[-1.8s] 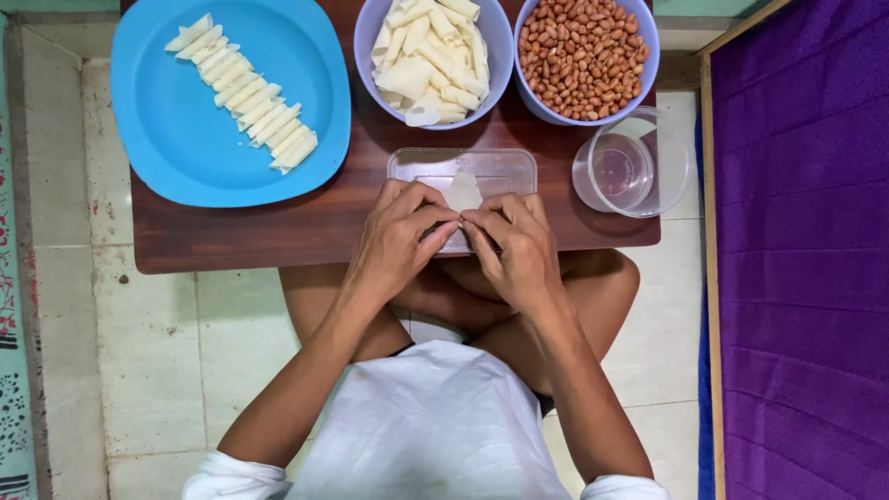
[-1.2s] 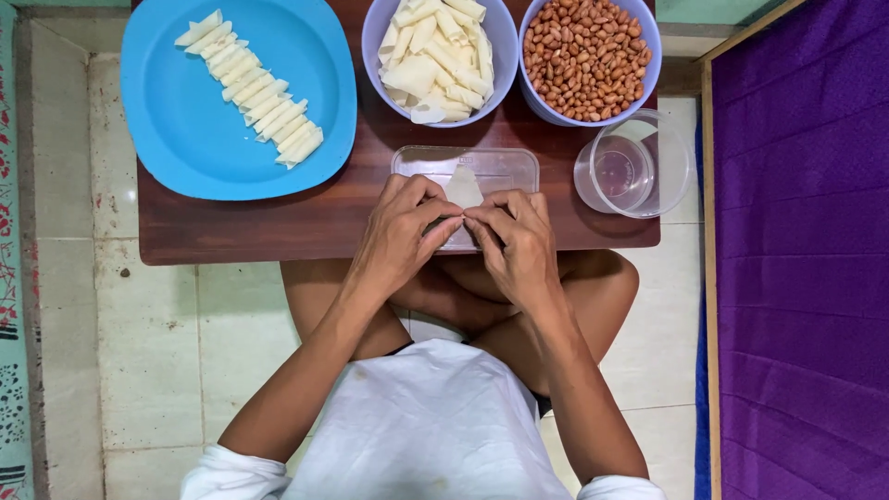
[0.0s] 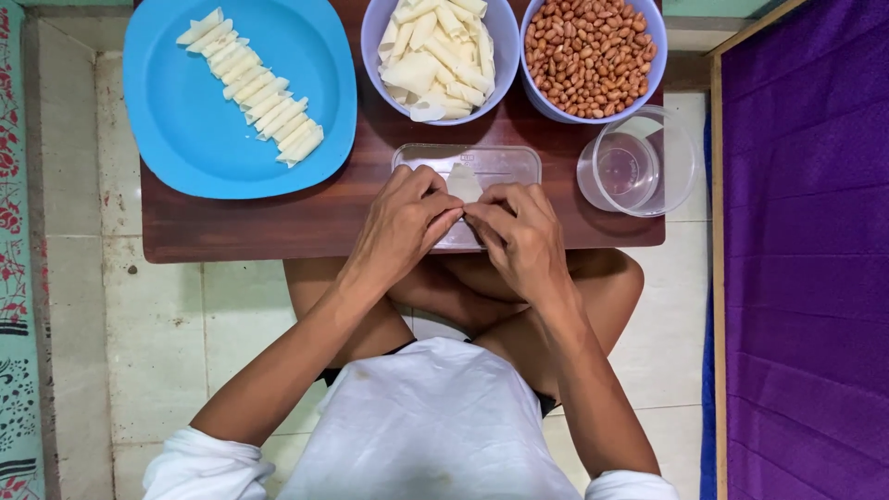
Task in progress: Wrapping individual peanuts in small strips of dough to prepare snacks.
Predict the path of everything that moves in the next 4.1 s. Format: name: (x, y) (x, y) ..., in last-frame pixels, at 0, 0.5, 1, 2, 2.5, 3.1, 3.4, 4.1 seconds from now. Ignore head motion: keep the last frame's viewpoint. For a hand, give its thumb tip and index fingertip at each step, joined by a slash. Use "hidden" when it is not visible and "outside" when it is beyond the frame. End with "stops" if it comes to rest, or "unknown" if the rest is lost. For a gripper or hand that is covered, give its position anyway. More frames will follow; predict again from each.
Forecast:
left hand: (460, 210)/(457, 211) (456, 212)/(457, 213) (454, 209)/(453, 212) (450, 205)/(447, 210) (449, 204)/(448, 205) (453, 202)/(452, 196) (449, 198)/(448, 200) (413, 175)/(426, 162)
right hand: (474, 213)/(466, 213) (470, 208)/(468, 210) (477, 209)/(475, 205) (464, 198)/(465, 205) (463, 195)/(460, 198) (460, 197)/(460, 197) (459, 197)/(458, 201) (469, 190)/(468, 192)

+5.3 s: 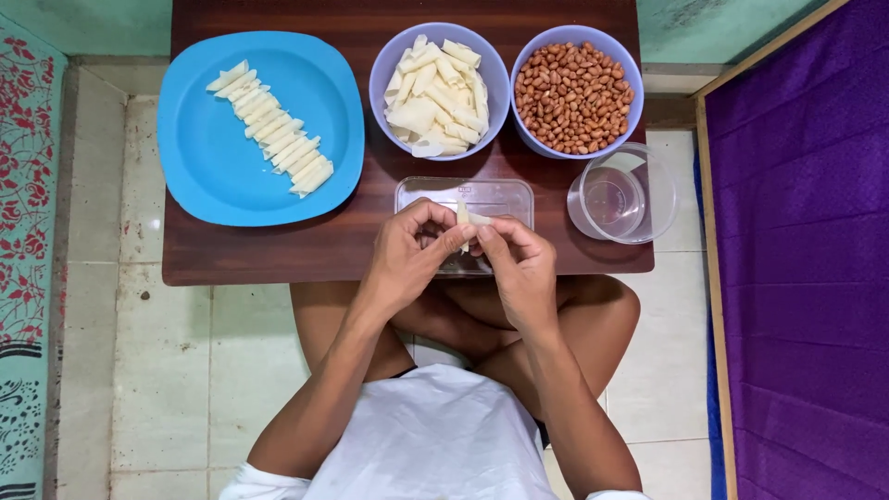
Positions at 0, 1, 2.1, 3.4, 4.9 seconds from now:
pale dough strip for a peanut roll: (465, 225) (522, 221) (558, 221) (481, 248) (447, 229)
left hand: (475, 233)/(461, 236) (525, 227)/(518, 224) (560, 224)/(562, 224) (504, 275)/(481, 243) (458, 237)/(456, 219)
right hand: (483, 230)/(472, 228) (572, 236)/(568, 222) (593, 238)/(582, 225) (494, 252)/(478, 250) (465, 237)/(464, 231)

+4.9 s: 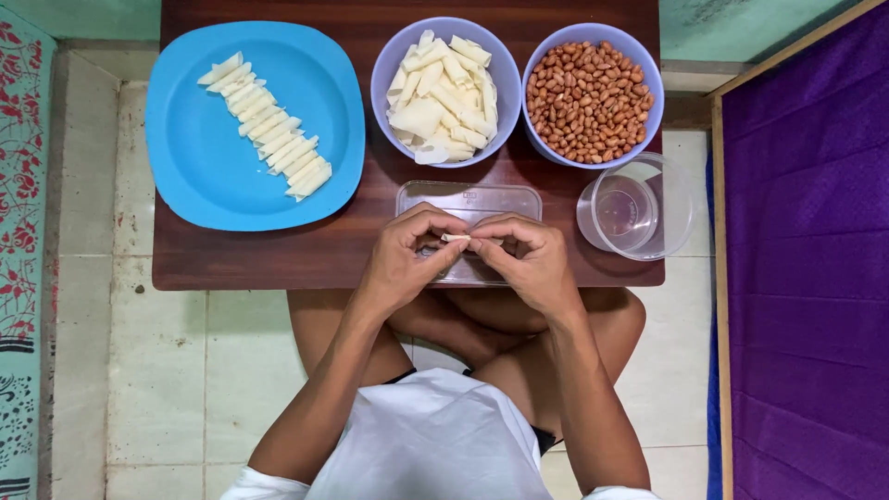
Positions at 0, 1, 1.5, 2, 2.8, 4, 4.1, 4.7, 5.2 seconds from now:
pale dough strip for a peanut roll: (457, 237) (476, 244) (473, 240) (474, 239) (479, 239) (462, 233) (465, 233) (456, 231) (282, 182)
left hand: (468, 246)/(467, 228) (464, 253)/(465, 236) (453, 238)/(455, 226) (454, 242)/(453, 220) (464, 244)/(467, 235) (444, 236)/(448, 229) (438, 229)/(440, 220) (459, 241)/(461, 226) (251, 196)/(253, 187)
right hand: (475, 246)/(474, 240) (467, 256)/(467, 239) (472, 246)/(470, 236) (473, 245)/(472, 235) (473, 246)/(471, 230) (473, 239)/(472, 231) (473, 239)/(473, 231) (468, 239)/(465, 231) (270, 194)/(251, 189)

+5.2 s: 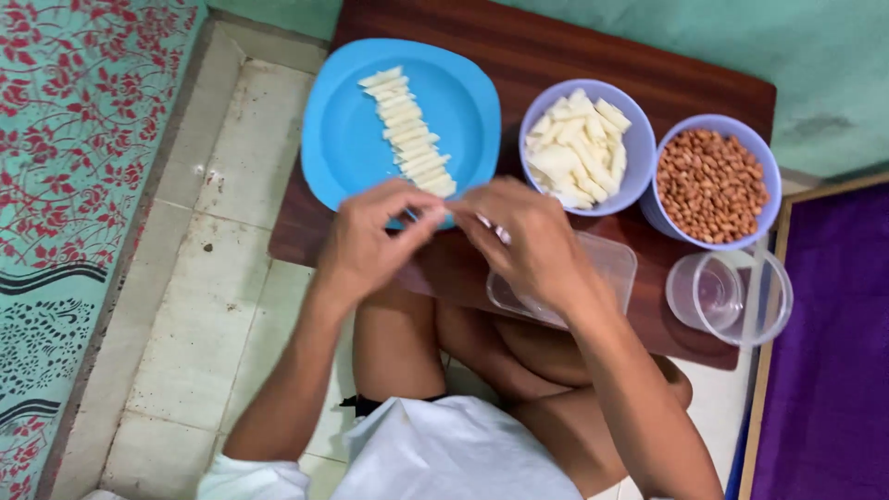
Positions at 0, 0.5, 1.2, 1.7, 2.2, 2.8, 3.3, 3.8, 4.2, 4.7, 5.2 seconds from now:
pale dough strip for a peanut roll: (453, 208) (379, 90) (381, 86) (385, 83) (393, 97) stops
left hand: (438, 217)/(440, 209) (368, 95)/(363, 92) (362, 80)/(366, 87) (363, 85)/(364, 75) (486, 251)/(492, 245) (549, 310)/(541, 260) (551, 310)/(541, 262) (557, 321)/(538, 264) (554, 322)/(541, 268) (554, 316)/(544, 264) (559, 314)/(543, 265)
right hand: (464, 222)/(452, 214) (389, 90)/(377, 82) (391, 82)/(385, 77) (409, 80)/(392, 66) (527, 270)/(514, 250) (600, 308)/(593, 298) (606, 330)/(605, 312) (606, 323)/(598, 312) (607, 316)/(601, 304) (629, 291)/(621, 275) (617, 304)/(608, 292)

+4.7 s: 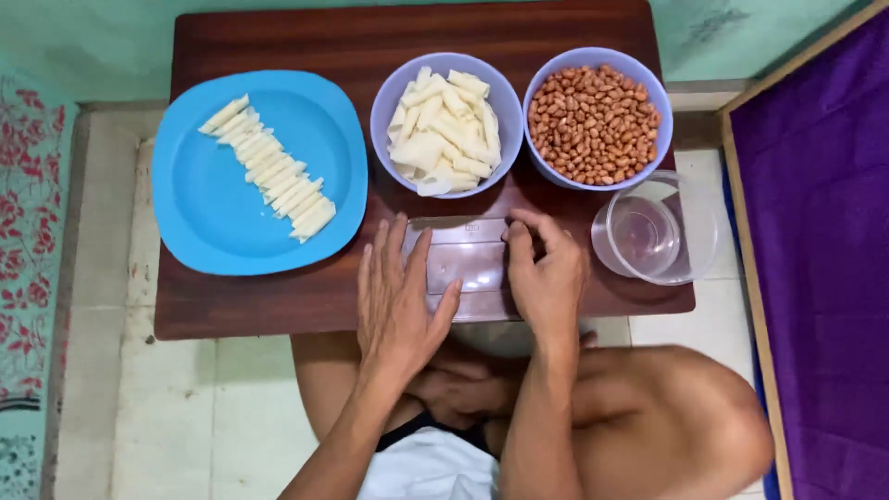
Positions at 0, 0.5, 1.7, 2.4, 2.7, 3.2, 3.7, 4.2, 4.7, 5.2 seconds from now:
thin pale dough strip: hidden hidden (448, 112) (437, 120) (443, 124) (442, 132) (467, 122) (459, 138) stops
left hand: (457, 282)/(428, 233) (459, 279)/(426, 235) (400, 57)/(421, 46) (439, 119)/(447, 109) (426, 130)/(437, 109) (432, 121)/(435, 96) (442, 133)/(450, 112) (454, 155)/(457, 117) (440, 138)/(445, 128) (436, 142)/(439, 131)
right hand: (520, 231)/(509, 217) (508, 248)/(496, 238) (459, 135)/(445, 120) (447, 132)/(451, 88) (462, 123)/(466, 86) (465, 126)/(460, 114) (484, 137)/(486, 123) (484, 148)/(496, 135) stops

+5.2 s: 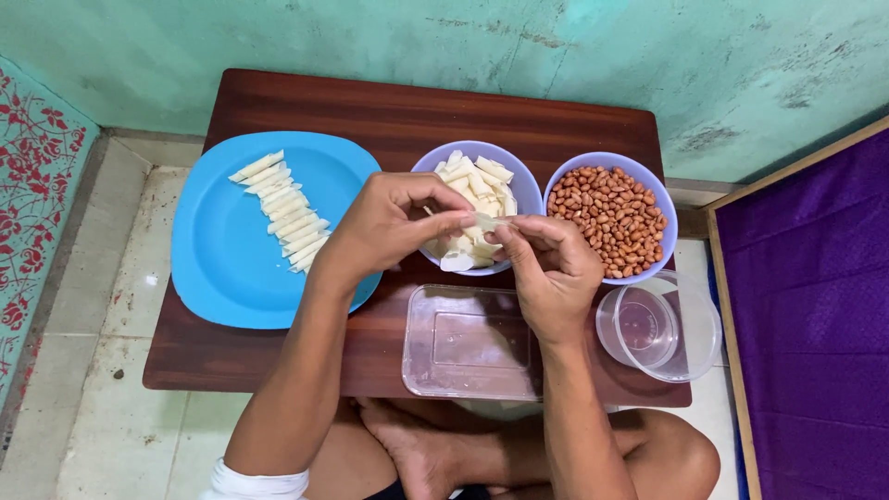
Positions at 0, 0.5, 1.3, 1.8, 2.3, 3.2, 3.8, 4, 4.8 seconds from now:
thin pale dough strip: (488, 222) (486, 213) (470, 212) (485, 211) (499, 227) (496, 237) (504, 237) (497, 232) (505, 229)
left hand: (465, 224)/(468, 214) (468, 215)/(469, 187) (435, 218)/(437, 208) (474, 213)/(470, 172) (487, 223)/(493, 218) (497, 228)/(500, 222) (498, 232)/(501, 223) (491, 219)/(495, 217) (485, 214)/(493, 207)
right hand: (506, 231)/(522, 224) (510, 225)/(523, 218) (499, 218)/(490, 214) (501, 222)/(501, 219) (512, 231)/(525, 205) (516, 226)/(513, 225) (524, 223)/(525, 222) (525, 224)/(516, 218) (538, 224)/(525, 213)

